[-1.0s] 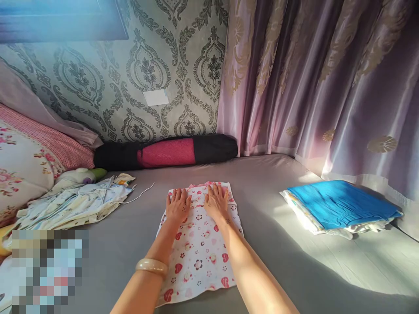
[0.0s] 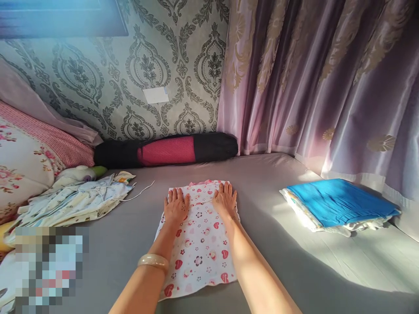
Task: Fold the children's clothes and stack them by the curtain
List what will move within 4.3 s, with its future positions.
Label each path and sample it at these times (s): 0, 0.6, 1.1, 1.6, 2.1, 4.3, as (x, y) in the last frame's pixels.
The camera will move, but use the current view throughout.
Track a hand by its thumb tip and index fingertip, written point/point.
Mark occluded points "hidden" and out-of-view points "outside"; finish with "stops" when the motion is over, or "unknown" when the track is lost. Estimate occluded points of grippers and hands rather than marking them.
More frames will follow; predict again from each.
left hand: (187, 196)/(179, 190) (188, 203)/(182, 193) (182, 241)/(185, 222) (197, 263)/(197, 265) (196, 296)/(196, 284) (151, 261)/(153, 262)
right hand: (218, 191)/(221, 184) (215, 198)/(218, 189) (214, 225)/(213, 210) (204, 267)/(200, 240) (207, 267)/(201, 245) unknown

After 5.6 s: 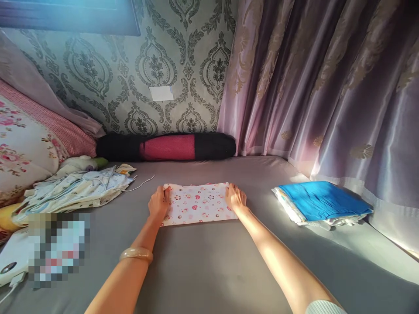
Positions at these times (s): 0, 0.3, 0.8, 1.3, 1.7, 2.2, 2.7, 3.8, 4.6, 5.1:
left hand: (168, 189)/(165, 193) (169, 191)/(164, 192) (192, 196)/(189, 187) (196, 200)/(196, 191) (195, 200)/(196, 191) (189, 198)/(185, 190) (181, 197)/(174, 190) (184, 198)/(179, 189) (191, 199)/(186, 191) (195, 202)/(190, 193)
right hand: (229, 188)/(228, 190) (229, 189)/(230, 188) (204, 195)/(203, 187) (199, 201)/(197, 190) (200, 201)/(198, 190) (206, 197)/(208, 187) (213, 195)/(217, 186) (214, 194)/(217, 185) (210, 196)/(212, 187) unknown

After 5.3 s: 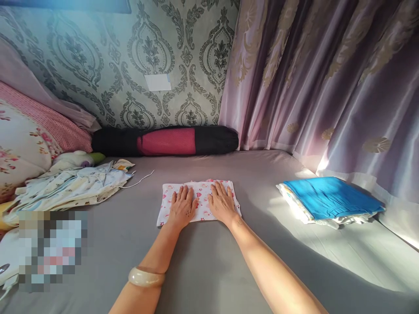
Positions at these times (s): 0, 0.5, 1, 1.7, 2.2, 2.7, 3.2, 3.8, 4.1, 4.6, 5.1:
left hand: (196, 199)/(192, 189) (202, 202)/(202, 192) (176, 203)/(178, 194) (161, 196)/(162, 195) (155, 195)/(158, 195) (155, 194)/(157, 194) (154, 195)/(156, 194) (152, 194)/(153, 193) (150, 194)/(152, 193) (151, 195)/(153, 193) (174, 202)/(179, 191)
right hand: (210, 195)/(211, 185) (207, 198)/(205, 187) (196, 196)/(197, 185) (189, 195)/(193, 185) (180, 196)/(185, 186) (175, 196)/(178, 186) (171, 198)/(175, 188) (160, 198)/(162, 187) (160, 199)/(161, 189) (159, 206)/(161, 195) (183, 199)/(184, 187)

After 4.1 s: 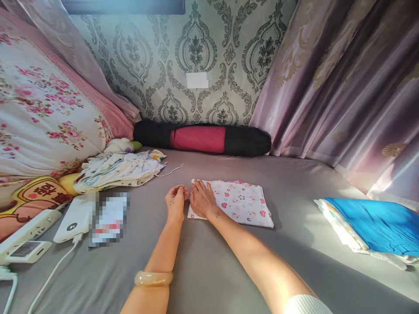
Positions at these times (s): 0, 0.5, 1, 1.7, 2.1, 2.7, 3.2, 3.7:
left hand: (184, 187)/(184, 186) (185, 188)/(186, 187) (204, 198)/(209, 189) (212, 203)/(212, 193) (219, 207)/(217, 195) (218, 206)/(217, 195) (217, 206)/(216, 196) (214, 203)/(213, 194)
right hand: (191, 193)/(192, 183) (190, 200)/(191, 189) (214, 197)/(214, 185) (219, 199)/(219, 187) (229, 201)/(231, 188) (238, 198)/(239, 188) (243, 198)/(245, 188) (251, 194)/(255, 186)

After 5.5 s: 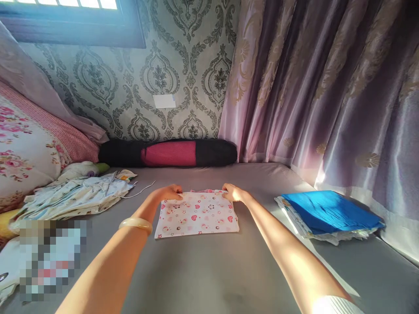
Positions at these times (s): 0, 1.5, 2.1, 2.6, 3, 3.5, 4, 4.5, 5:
left hand: (180, 200)/(182, 197) (158, 239)/(179, 226) (190, 212)/(194, 205) (200, 214)/(199, 205) (195, 208)/(195, 200) (195, 211)/(194, 203) (191, 211)/(188, 203) (188, 207)/(183, 201) (187, 209)/(180, 202)
right hand: (224, 195)/(223, 192) (244, 230)/(232, 231) (216, 211)/(211, 203) (207, 215)/(204, 204) (202, 211)/(200, 201) (200, 212)/(198, 203) (212, 210)/(210, 201) (216, 205)/(217, 197) (217, 206)/(221, 198)

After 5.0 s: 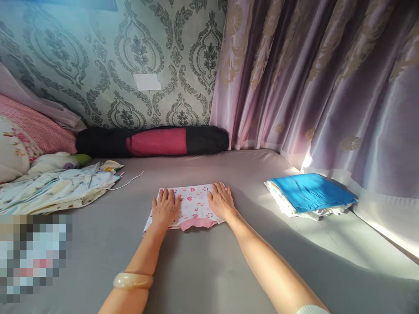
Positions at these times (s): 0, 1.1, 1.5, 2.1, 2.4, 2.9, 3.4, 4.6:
left hand: (179, 197)/(172, 191) (160, 209)/(155, 212) (167, 207)/(165, 199) (178, 210)/(177, 201) (164, 209)/(168, 198) (148, 207)/(153, 197) (144, 207)/(149, 198) (179, 209)/(179, 199)
right hand: (210, 192)/(214, 185) (203, 198)/(204, 189) (200, 198)/(202, 189) (188, 202)/(190, 191) (178, 201)/(181, 190) (172, 201)/(175, 191) (163, 204)/(168, 193) (191, 200)/(190, 191)

